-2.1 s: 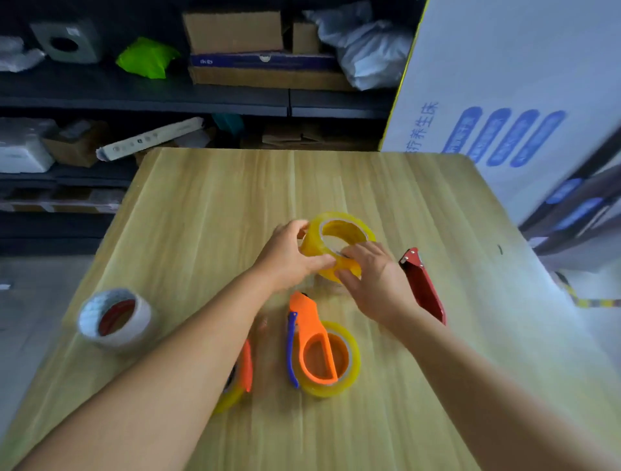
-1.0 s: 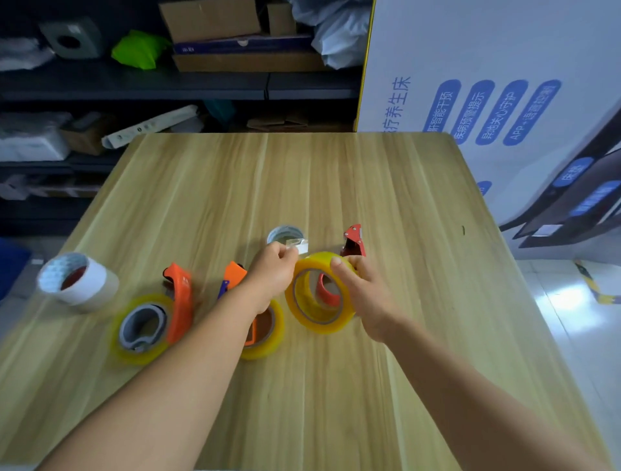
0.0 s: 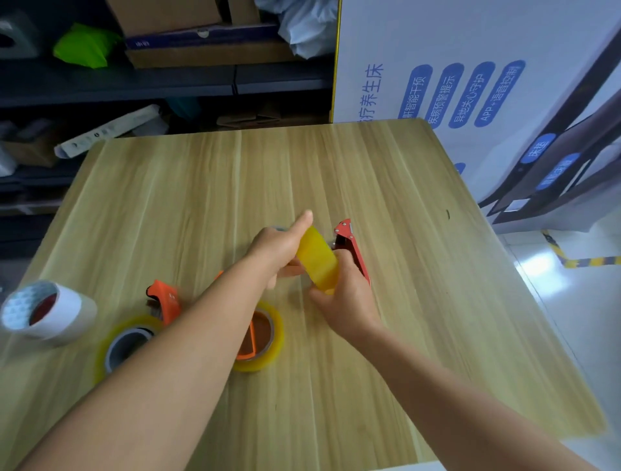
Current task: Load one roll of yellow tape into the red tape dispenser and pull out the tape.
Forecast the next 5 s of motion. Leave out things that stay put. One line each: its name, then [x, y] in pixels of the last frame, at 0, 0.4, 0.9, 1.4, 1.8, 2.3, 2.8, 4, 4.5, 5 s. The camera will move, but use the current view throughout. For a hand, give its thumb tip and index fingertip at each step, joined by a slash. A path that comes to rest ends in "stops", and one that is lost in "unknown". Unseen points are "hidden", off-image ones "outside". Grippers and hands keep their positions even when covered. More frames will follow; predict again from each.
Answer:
yellow tape roll: [317, 259] [328, 257] [330, 270] [342, 276] [351, 281] [348, 282] [352, 279] [391, 244] [390, 268] [379, 270]
red tape dispenser: [351, 251] [351, 251] [351, 251] [351, 251] [351, 251] [351, 251] [360, 243] [396, 204] [375, 236] [360, 244]
left hand: [314, 213]/[306, 240] [316, 252]/[312, 248] [305, 260]/[297, 266] [319, 263]/[311, 272] [332, 268]/[320, 275] [331, 271]/[320, 283] [330, 264]/[326, 273] [386, 214]/[360, 201] [370, 199]/[364, 210] [333, 193]/[328, 205]
right hand: [310, 287]/[322, 262] [326, 272]/[342, 244] [343, 267]/[350, 248] [362, 273]/[365, 245] [370, 275]/[368, 266] [341, 284]/[373, 242] [333, 299]/[362, 243] [387, 259]/[397, 224] [383, 265]/[387, 250] [370, 275]/[381, 257]

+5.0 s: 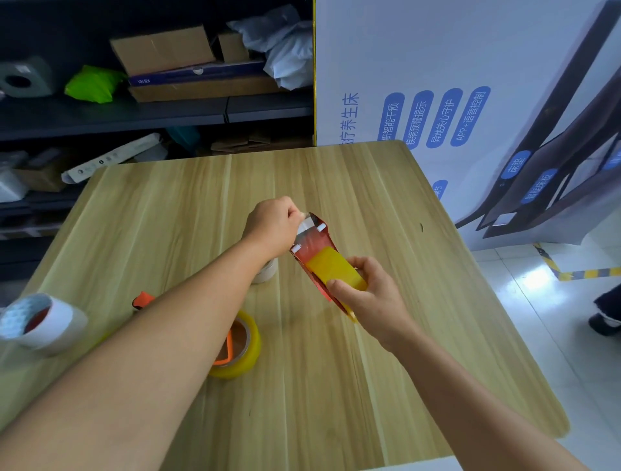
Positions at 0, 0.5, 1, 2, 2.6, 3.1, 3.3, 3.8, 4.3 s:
yellow tape roll: [337, 277] [337, 281] [337, 282] [336, 282] [337, 277] [341, 299] [345, 309] [347, 331] [338, 327]
red tape dispenser: [316, 253] [313, 256] [312, 254] [308, 253] [315, 246] [328, 259] [322, 273] [329, 297] [336, 297]
left hand: [299, 208]/[295, 220] [291, 200]/[286, 212] [286, 196]/[281, 198] [276, 211]/[284, 212] [306, 223]/[314, 232] [347, 263]/[341, 253] [337, 272]/[337, 272] [334, 282]/[347, 295] [310, 303]/[326, 315]
right hand: [328, 281]/[340, 265] [315, 281]/[329, 292] [315, 268]/[326, 292] [322, 296]/[322, 293] [322, 271]/[321, 280] [330, 274]/[326, 291] [332, 283]/[336, 301] [325, 305]/[336, 325] [307, 328]/[328, 310]

